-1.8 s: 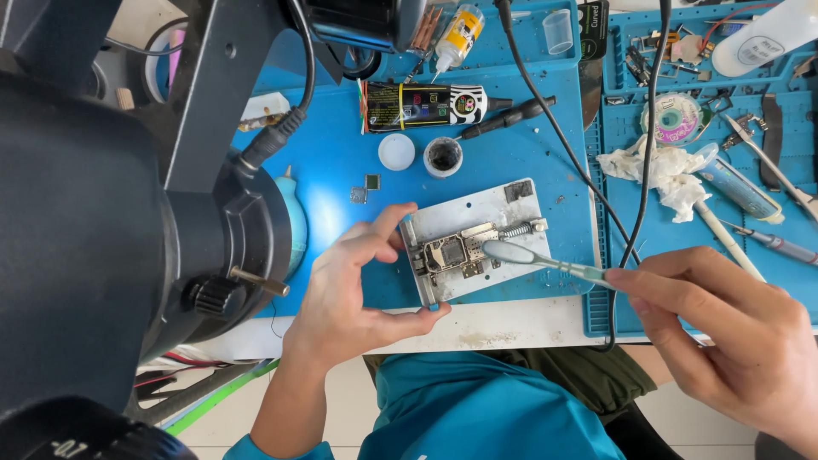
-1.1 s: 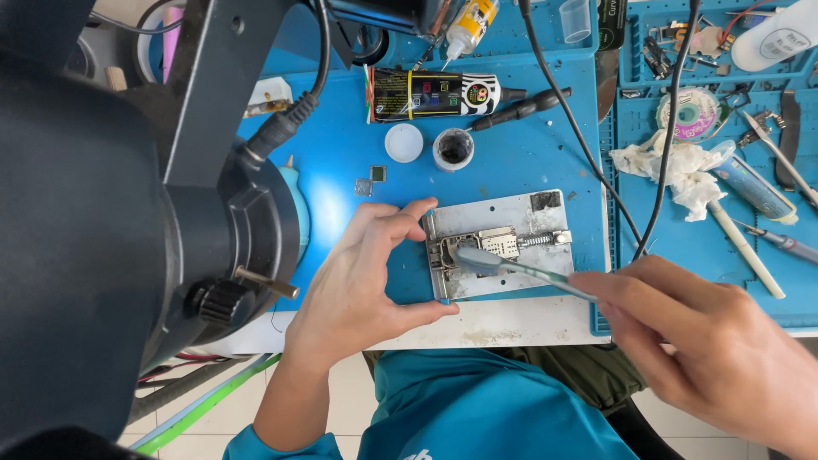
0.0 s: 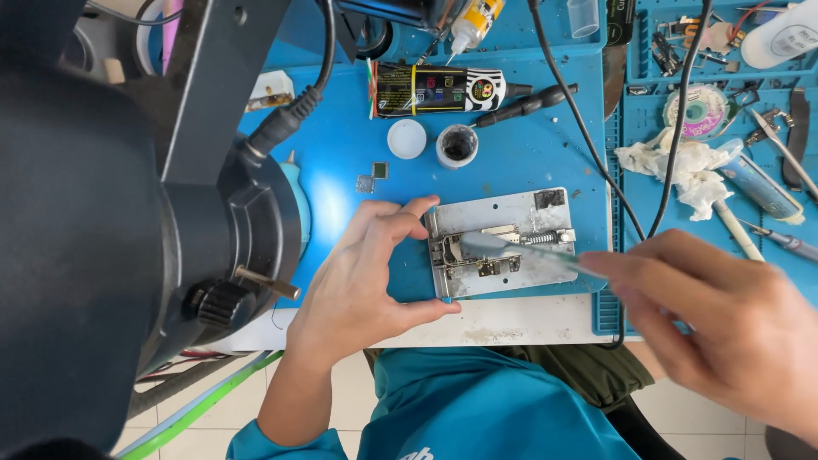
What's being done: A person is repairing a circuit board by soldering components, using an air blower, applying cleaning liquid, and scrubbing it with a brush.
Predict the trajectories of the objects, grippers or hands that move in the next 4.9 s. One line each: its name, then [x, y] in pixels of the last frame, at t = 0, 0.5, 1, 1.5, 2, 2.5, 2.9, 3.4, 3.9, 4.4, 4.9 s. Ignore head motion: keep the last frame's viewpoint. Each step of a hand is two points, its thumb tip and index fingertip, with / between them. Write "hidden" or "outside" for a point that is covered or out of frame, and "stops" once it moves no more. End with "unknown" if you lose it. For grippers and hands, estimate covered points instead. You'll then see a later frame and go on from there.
green and white toothbrush: [578, 264] [581, 276] [603, 287] [654, 290] [589, 308] [616, 324] [628, 328] [613, 339] [633, 301] [680, 306] [659, 309]
metal holder with clamped circuit board: [501, 244] [501, 245] [502, 247] [494, 253] [499, 233] [501, 232] [502, 231] [500, 229] [500, 228] [503, 225] [508, 224]
left hand: [455, 315]/[430, 216] [458, 316]/[430, 219] [459, 319]/[428, 228] [509, 338]/[432, 300] [509, 312]/[445, 298] [525, 310]/[459, 296] [536, 312]/[473, 305] [546, 305]/[485, 307] [530, 305]/[488, 310] [538, 299]/[498, 312] [551, 302]/[508, 310]
right hand: [625, 302]/[582, 266] [626, 322]/[589, 284] [635, 346]/[603, 293] [713, 330]/[679, 291] [636, 343]/[607, 305] [655, 390]/[624, 325] [669, 400]/[640, 329] [633, 376]/[631, 331] [696, 350]/[650, 315] [751, 361]/[695, 307] [711, 340]/[662, 307]

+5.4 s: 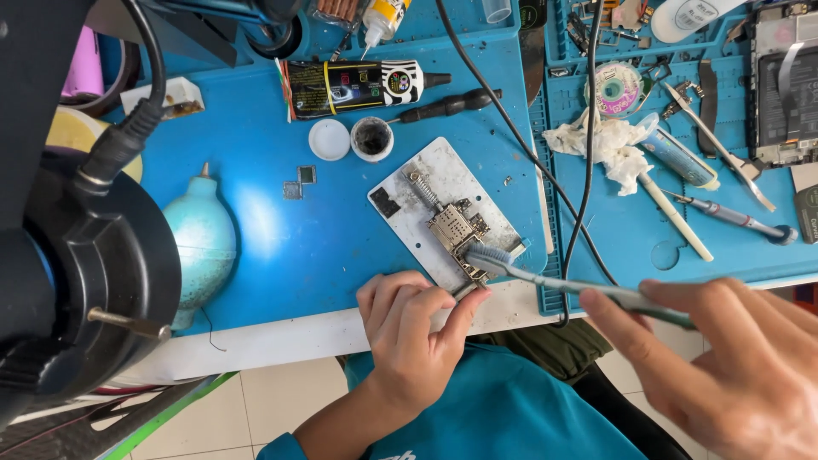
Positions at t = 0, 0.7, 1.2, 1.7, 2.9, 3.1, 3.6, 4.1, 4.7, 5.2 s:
green and white toothbrush: [588, 290] [597, 273] [584, 299] [572, 301] [563, 233] [565, 222] [566, 246] [701, 209] [658, 180] [645, 188]
metal holder with clamped circuit board: [447, 217] [449, 219] [449, 214] [454, 215] [425, 239] stops
left hand: [492, 292]/[449, 309] [482, 300]/[453, 311] [485, 294]/[452, 309] [507, 286]/[474, 306] [507, 294]/[413, 220] [505, 283]/[411, 222] [504, 284]/[411, 221] [499, 307]/[419, 230] [445, 296]/[403, 255] [442, 299]/[395, 253]
right hand: [625, 344]/[587, 290] [608, 308]/[593, 290] [588, 327]/[582, 308] [604, 309]/[592, 298] [628, 229]/[580, 225] [622, 219]/[577, 219] [613, 252]/[586, 240] [717, 256]/[730, 207] [665, 183]/[668, 153] unknown

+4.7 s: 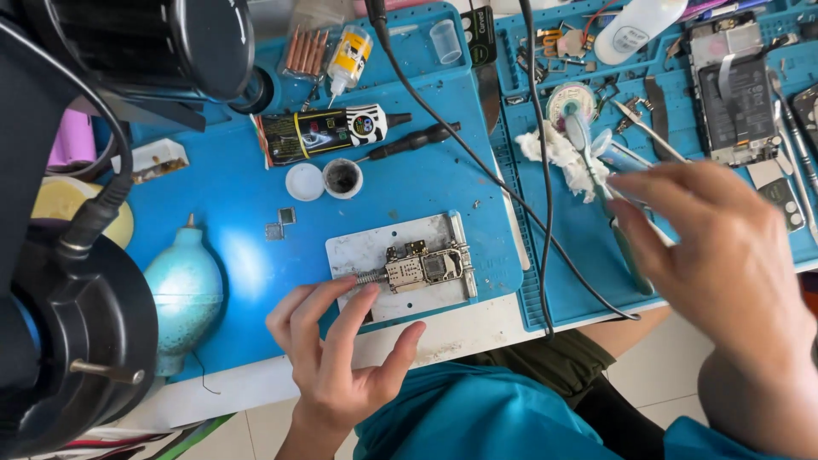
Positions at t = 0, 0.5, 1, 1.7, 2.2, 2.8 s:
dark soldering iron with teal ring: hidden hidden hidden [567, 214] [539, 231] [536, 235]
left hand: [419, 325]/[374, 290] [415, 328]/[367, 288] [392, 302]/[371, 270] [375, 301]/[358, 281] [380, 297]/[370, 280] [369, 288]/[371, 278]

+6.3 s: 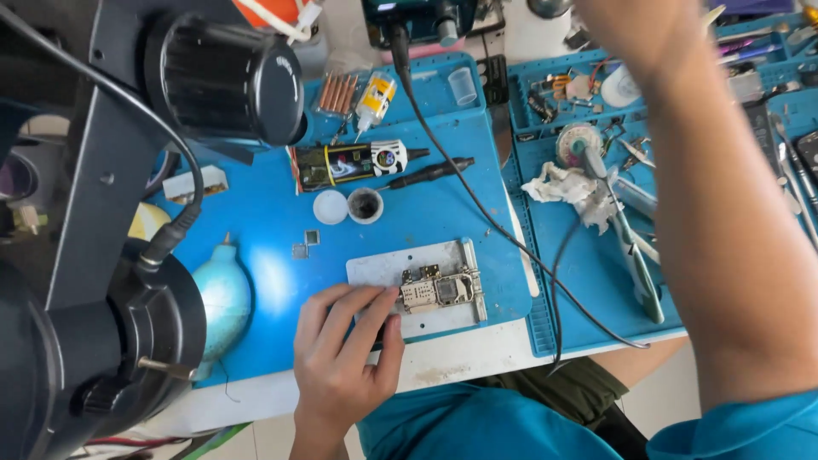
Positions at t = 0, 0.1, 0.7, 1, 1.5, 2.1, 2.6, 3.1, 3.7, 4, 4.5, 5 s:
dark soldering iron with teal ring: hidden hidden [651, 231] [570, 274] [560, 273] stops

